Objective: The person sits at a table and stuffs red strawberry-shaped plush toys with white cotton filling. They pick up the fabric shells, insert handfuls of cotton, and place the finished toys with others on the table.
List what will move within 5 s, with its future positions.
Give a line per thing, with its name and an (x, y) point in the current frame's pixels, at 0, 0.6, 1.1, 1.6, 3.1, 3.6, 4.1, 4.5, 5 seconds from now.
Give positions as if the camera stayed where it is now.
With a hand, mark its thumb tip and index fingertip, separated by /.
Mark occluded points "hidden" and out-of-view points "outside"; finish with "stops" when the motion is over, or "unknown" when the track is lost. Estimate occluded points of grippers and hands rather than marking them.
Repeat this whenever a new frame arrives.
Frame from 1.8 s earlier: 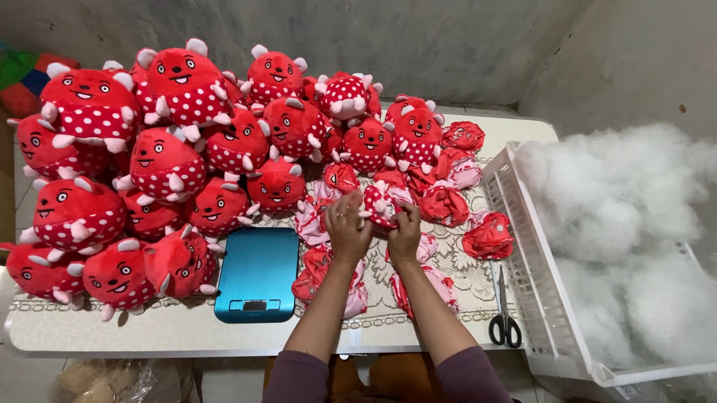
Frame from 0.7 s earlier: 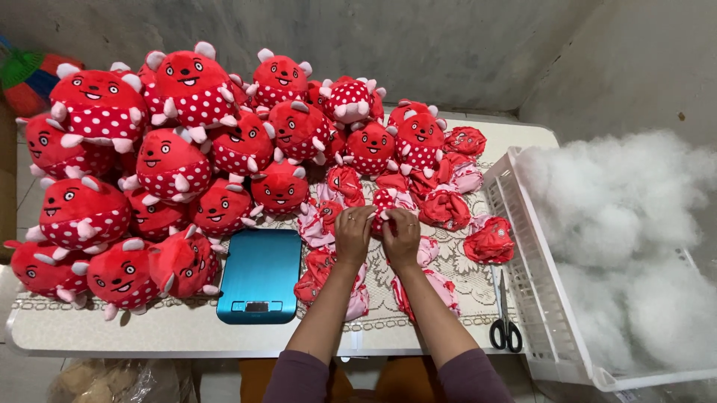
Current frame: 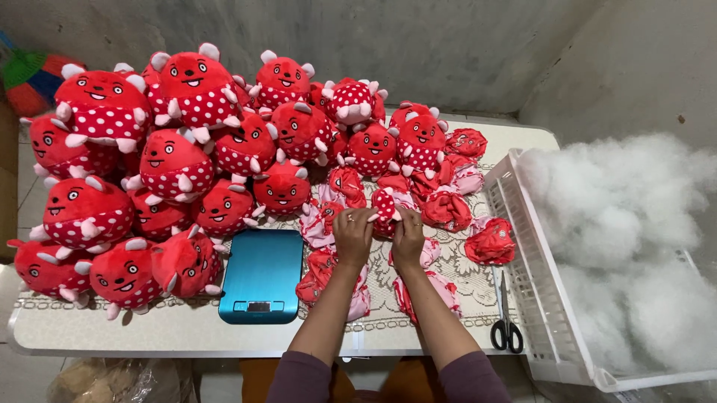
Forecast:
left hand: (373, 218)/(376, 210) (380, 227)/(377, 203) (372, 232)/(376, 212) (376, 223)/(373, 210) (375, 227)/(380, 217) (358, 220)/(357, 219) (386, 236)/(380, 204) (373, 222)/(382, 209) (369, 220)/(366, 216)
right hand: (403, 219)/(396, 205) (409, 223)/(412, 208) (385, 222)/(388, 207) (385, 221)/(392, 214) (393, 219)/(407, 227) (382, 223)/(383, 215) (406, 228)/(407, 212) (397, 218)/(410, 205) (382, 224)/(388, 210)

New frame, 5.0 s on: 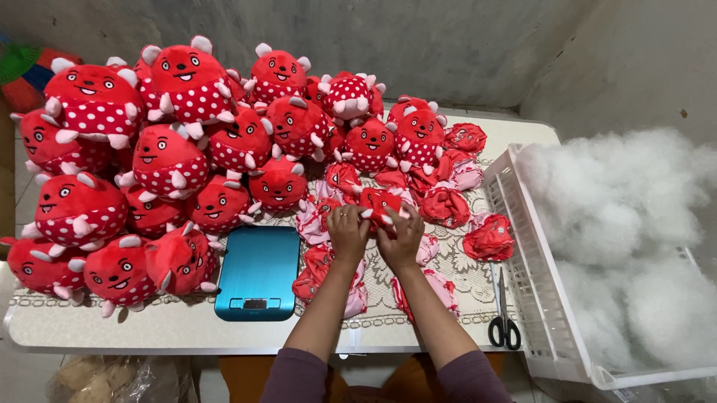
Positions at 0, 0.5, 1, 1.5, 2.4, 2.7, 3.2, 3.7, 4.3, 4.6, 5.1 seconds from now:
left hand: (366, 217)/(363, 213) (378, 224)/(365, 219) (376, 228)/(371, 215) (370, 219)/(368, 213) (376, 223)/(376, 201) (372, 220)/(377, 200) (365, 222)/(371, 198) (369, 219)/(358, 193) (363, 212)/(355, 190) (366, 219)/(372, 202) (376, 218)/(374, 200)
right hand: (379, 221)/(386, 207) (397, 227)/(396, 210) (400, 223)/(393, 220) (388, 221)/(384, 219) (388, 211)/(381, 198) (392, 210)/(386, 197) (399, 210)/(402, 193) (406, 212)/(397, 202) (385, 220)/(378, 201) (406, 210)/(397, 197) (389, 219)/(386, 204)

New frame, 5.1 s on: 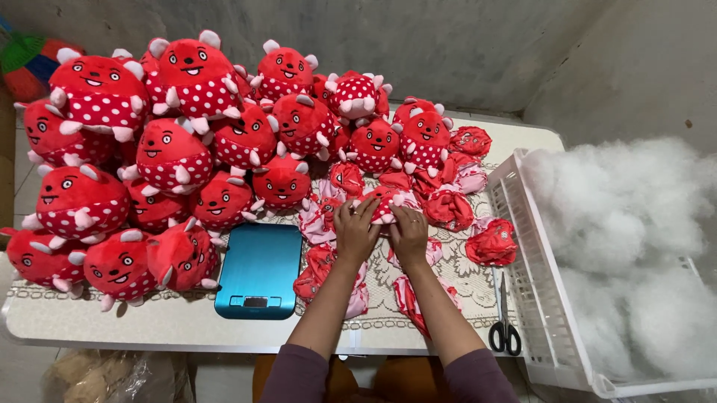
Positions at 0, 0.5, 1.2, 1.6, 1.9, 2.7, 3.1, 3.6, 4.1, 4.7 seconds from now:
left hand: (379, 218)/(378, 200) (374, 215)/(384, 197) (379, 221)/(380, 213) (362, 217)/(366, 217) (354, 219)/(364, 204) (360, 213)/(360, 211) (380, 223)/(382, 206) (364, 213)/(370, 210) (369, 213)/(367, 221) (396, 234)/(374, 205)
right hand: (392, 219)/(390, 205) (395, 218)/(394, 214) (387, 220)/(385, 213) (403, 212)/(406, 223) (380, 228)/(390, 210) (381, 226)/(381, 211) (407, 218)/(403, 214) (399, 214)/(396, 199) (400, 216)/(388, 199) (379, 231)/(377, 206)

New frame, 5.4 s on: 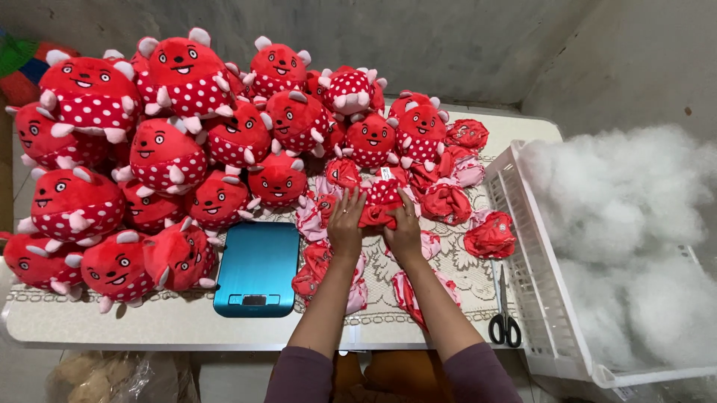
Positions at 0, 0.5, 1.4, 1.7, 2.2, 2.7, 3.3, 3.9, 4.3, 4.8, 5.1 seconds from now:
red polka-dot plush shell: (380, 203) (381, 205) (375, 200) (376, 199) (396, 202) (376, 197) stops
large white cotton clump: hidden hidden hidden hidden hidden (542, 173) (550, 196) (542, 205) (537, 197) (518, 211) (510, 204)
left hand: (359, 209)/(365, 193) (372, 212)/(370, 188) (364, 209)/(358, 188) (372, 216)/(369, 195) (389, 203)/(381, 178) (515, 218)/(522, 189) (534, 205)/(546, 196) (540, 246)/(546, 191) (506, 201)/(513, 172) (472, 199)/(486, 189) (523, 238)/(546, 190)
right hand: (385, 219)/(388, 216) (393, 208)/(393, 189) (385, 207)/(393, 188) (380, 214)/(382, 194) (406, 209)/(404, 203) (531, 197)/(573, 167) (538, 226)/(542, 209) (553, 216)/(548, 199) (516, 219)/(516, 204) (574, 205)/(634, 197) (541, 210)/(576, 197)

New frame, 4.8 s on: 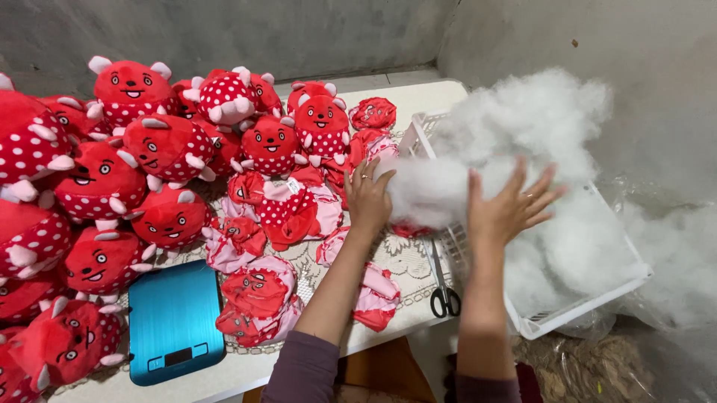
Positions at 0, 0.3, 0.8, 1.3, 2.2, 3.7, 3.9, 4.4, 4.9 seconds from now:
large white cotton clump: (428, 190) (416, 188) (416, 199) (422, 202) (407, 211) (418, 232) (419, 231) (416, 232) (404, 240)
small white cotton wad: hidden hidden hidden hidden hidden (351, 203) (348, 206) (338, 208) (316, 211)
left hand: (383, 188)/(394, 174) (438, 217)/(445, 167) (410, 209)/(419, 190) (429, 213)/(442, 168) (375, 236)/(385, 202) (343, 211)/(343, 205) (339, 209)/(341, 199) (337, 207)/(337, 201) (305, 211)/(304, 206)
right hand: (472, 177)/(522, 158) (447, 187)/(475, 167) (477, 174)/(507, 164) (458, 185)/(470, 169) (373, 195)/(379, 176) (356, 227)/(355, 177) (358, 217)/(352, 186) (348, 200)/(346, 196) (374, 196)/(372, 185)

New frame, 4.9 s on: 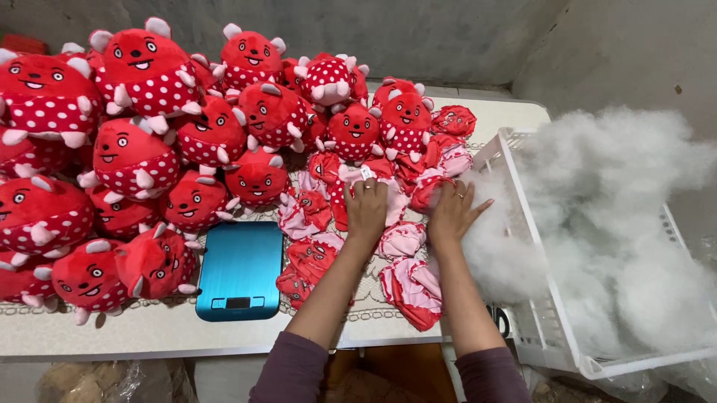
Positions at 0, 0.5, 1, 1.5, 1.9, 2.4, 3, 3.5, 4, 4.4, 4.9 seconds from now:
red polka-dot plush shell: (356, 197) (361, 191) (362, 194) (356, 195) (361, 196) (360, 193) (365, 185) (361, 185) (363, 181) (361, 184) (366, 192)
small white cotton wad: (391, 197) (371, 195) (357, 206) (355, 210) (361, 209) (358, 216) hidden hidden hidden hidden hidden
left hand: (379, 195)/(379, 190) (367, 203)/(370, 175) (348, 216)/(347, 192) (343, 205)/(341, 199) (347, 214)/(343, 204) (352, 211)/(354, 191) (347, 209)/(344, 192) (355, 218)/(355, 186) (351, 209)/(354, 187) (355, 210)/(362, 200) (358, 214)/(365, 195)
right hand: (446, 196)/(447, 185) (368, 196)/(371, 169) (356, 212)/(353, 208) (356, 216)/(354, 208) (366, 214)/(359, 208) (358, 213)/(361, 200) (353, 204)/(356, 197) (363, 186)/(373, 174) (356, 195)/(359, 187) (377, 184)/(372, 179) (373, 190)/(369, 181)

